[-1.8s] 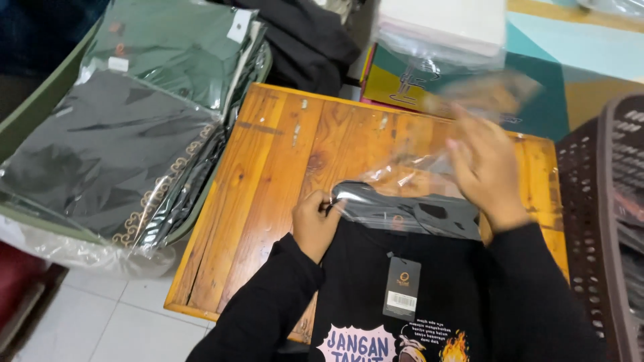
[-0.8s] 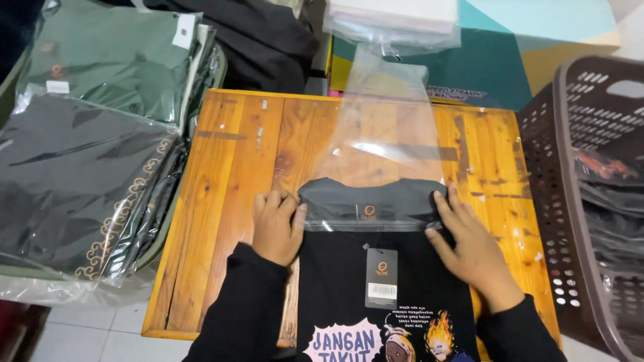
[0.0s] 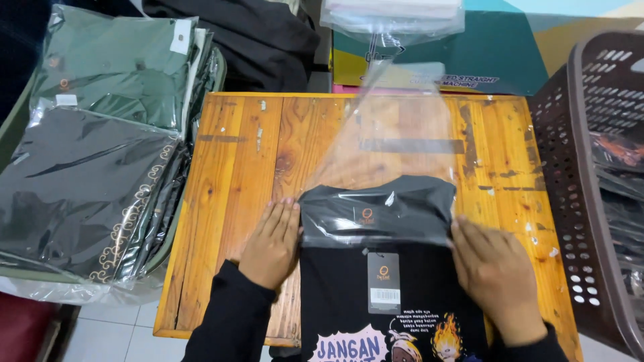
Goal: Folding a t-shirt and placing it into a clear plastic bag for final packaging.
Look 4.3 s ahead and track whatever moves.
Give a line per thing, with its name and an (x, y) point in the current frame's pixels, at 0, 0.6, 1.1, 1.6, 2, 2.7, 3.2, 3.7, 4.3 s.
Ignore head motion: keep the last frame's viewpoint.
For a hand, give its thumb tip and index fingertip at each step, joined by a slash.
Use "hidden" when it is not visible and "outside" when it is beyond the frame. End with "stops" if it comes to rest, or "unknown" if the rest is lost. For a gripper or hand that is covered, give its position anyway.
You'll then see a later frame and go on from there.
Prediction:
black printed t-shirt: (387, 277) (383, 278) (390, 283) (390, 291) (395, 286) (402, 269) (380, 230) (374, 208) (366, 233)
clear plastic bag: (382, 161) (376, 159) (383, 160) (388, 184) (392, 184) (398, 181) (371, 130) (360, 122) (340, 136)
left hand: (301, 228)/(298, 206) (297, 246)/(298, 205) (318, 222)/(321, 214) (314, 250)/(321, 234) (320, 259)/(317, 237) (323, 232)/(316, 204) (298, 224)/(287, 194) (294, 206)/(298, 201) (405, 229)/(409, 183)
right hand: (453, 241)/(453, 223) (441, 251)/(451, 215) (440, 211)/(445, 193) (462, 229)/(460, 189) (472, 245)/(485, 202) (491, 226)/(529, 192) (344, 341)/(340, 280) (348, 284)/(330, 252) (393, 289)/(404, 245)

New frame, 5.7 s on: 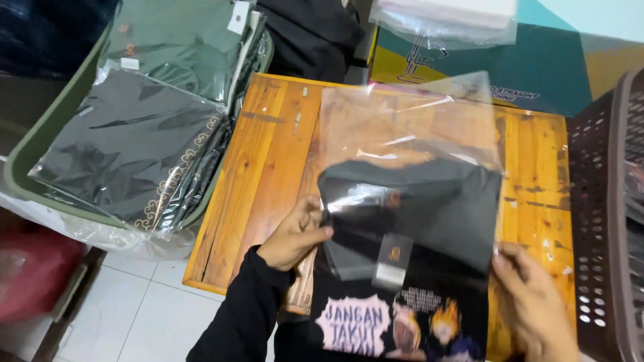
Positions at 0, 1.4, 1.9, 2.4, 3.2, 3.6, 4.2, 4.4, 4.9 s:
black printed t-shirt: (404, 259) (419, 219) (407, 253) (429, 169) (428, 152) (422, 175) (423, 174) (424, 170) (421, 164)
clear plastic bag: (411, 179) (422, 185) (410, 223) (432, 139) (428, 150) (422, 177) (423, 172) stops
left hand: (332, 231)/(331, 205) (353, 268)/(335, 198) (341, 272)/(348, 246) (358, 185)/(356, 176) (376, 224)/(344, 164) (359, 235)/(338, 194) (357, 237)/(327, 199) (352, 239)/(328, 204) (347, 223)/(332, 194)
right hand: (493, 258)/(490, 247) (471, 314)/(504, 257) (487, 311)/(479, 317) (512, 223)/(516, 201) (479, 240)/(500, 218) (465, 258)/(487, 253) (385, 227)/(387, 220) (388, 214)/(389, 206) (423, 275)/(415, 264)

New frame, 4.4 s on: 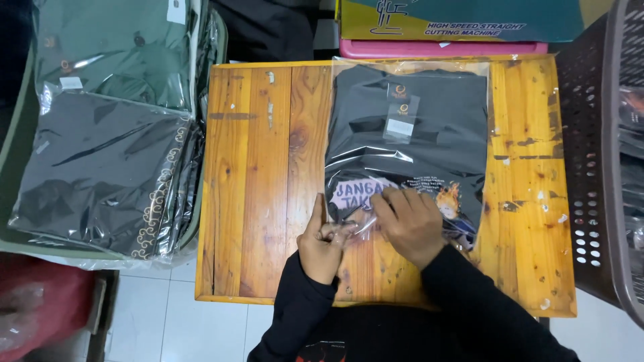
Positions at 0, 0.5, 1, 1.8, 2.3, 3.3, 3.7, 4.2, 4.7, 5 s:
black printed t-shirt: (406, 151) (402, 149) (404, 151) (408, 151) (407, 152) (398, 147) (392, 155) (400, 177) (411, 174) (404, 155)
clear plastic bag: (406, 149) (402, 156) (403, 158) (408, 158) (407, 159) (398, 153) (396, 165) (406, 186) (416, 181) (409, 160)
left hand: (347, 228)/(317, 199) (338, 220)/(317, 195) (327, 203)/(322, 189) (341, 226)/(328, 194) (342, 229)/(335, 197) (334, 248)/(321, 204) (352, 268)/(339, 225) (350, 197)/(345, 153) (369, 207)/(366, 157) (460, 319)/(488, 267)
right hand: (376, 207)/(377, 196) (418, 261)/(410, 253) (372, 261)/(372, 226) (416, 244)/(420, 207) (387, 252)/(386, 214) (353, 219)/(344, 182) (362, 255)/(355, 204) (391, 298)/(370, 267) (410, 280)/(398, 241) (393, 236)/(409, 207)

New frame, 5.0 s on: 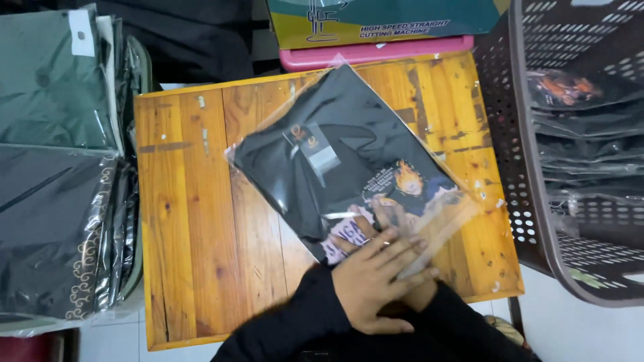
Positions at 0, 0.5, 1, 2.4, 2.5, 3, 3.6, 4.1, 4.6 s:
black printed t-shirt: (344, 166) (334, 156) (326, 144) (312, 178) (316, 178) (318, 176) (320, 178) (318, 182) (319, 187)
clear plastic bag: (349, 171) (338, 163) (331, 152) (315, 188) (318, 187) (320, 186) (322, 186) (320, 190) (322, 198)
left hand: (411, 326)/(431, 269) (355, 280)/(343, 238) (348, 270)/(339, 238) (307, 221)/(282, 182) (313, 223)/(286, 183) (317, 225)/(290, 180) (314, 166)/(280, 119) (313, 168)/(280, 120) (259, 196)/(227, 178)
right hand: (349, 246)/(359, 215) (334, 257)/(317, 224) (319, 240)/(305, 197) (347, 200)/(346, 162) (350, 202)/(349, 163) (352, 201)/(346, 163) (313, 149)/(306, 108) (311, 150)/(304, 110) (332, 238)/(317, 198)

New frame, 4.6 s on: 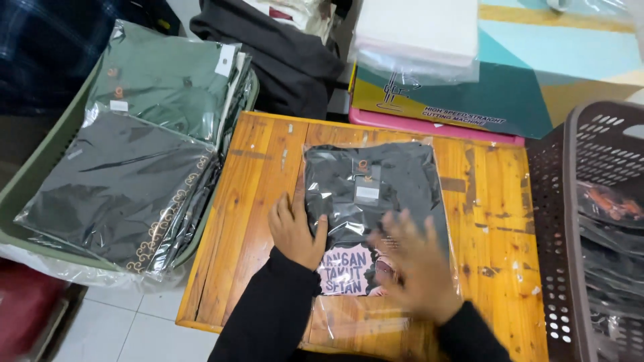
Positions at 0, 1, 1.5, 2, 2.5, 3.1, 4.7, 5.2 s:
black printed t-shirt: (377, 219) (447, 210) (423, 202) (415, 200) (411, 203) (410, 204) (399, 205) (396, 210)
clear plastic bag: (377, 229) (447, 214) (425, 212) (419, 209) (414, 211) (414, 212) (399, 210) (394, 223)
thin adhesive liner strip: hidden hidden hidden (450, 301) (438, 297) (439, 298) (493, 357) hidden
left hand: (321, 214)/(301, 191) (453, 231)/(458, 183) (393, 308)/(403, 280) (369, 350)/(373, 302) (365, 345)/(367, 302) (367, 343)/(366, 300) (323, 287)/(327, 289) (303, 285)/(309, 280)
right hand: (379, 266)/(375, 228) (498, 251)/(486, 247) (467, 282)/(482, 248) (422, 322)/(418, 313) (371, 321)/(368, 312) (370, 320)/(370, 313) outside outside

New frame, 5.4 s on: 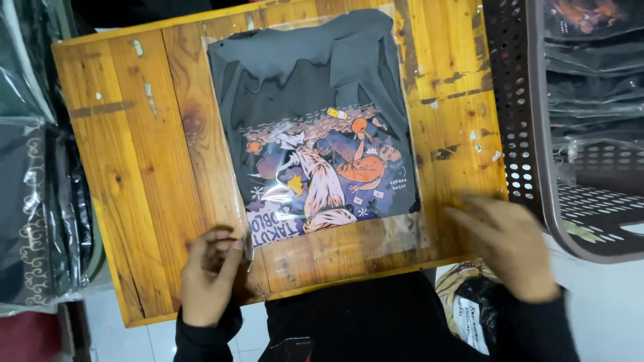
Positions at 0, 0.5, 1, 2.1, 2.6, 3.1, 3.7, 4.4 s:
black printed t-shirt: (314, 126) (321, 126) (324, 130) (311, 143) (315, 144) (313, 154) (310, 151) (308, 148)
left hand: (238, 246)/(230, 234) (247, 252)/(236, 233) (242, 275)/(251, 250) (231, 262)/(225, 254) (231, 263)/(236, 260) (232, 271)/(230, 266) (226, 255)/(230, 254) (227, 240)/(196, 229)
right hand: (465, 229)/(449, 207) (437, 212)/(428, 215) (442, 216)/(439, 213) (416, 249)/(415, 236) (411, 242)/(411, 240) (408, 248)/(407, 241) (406, 230)/(402, 223) (397, 211)/(417, 207)

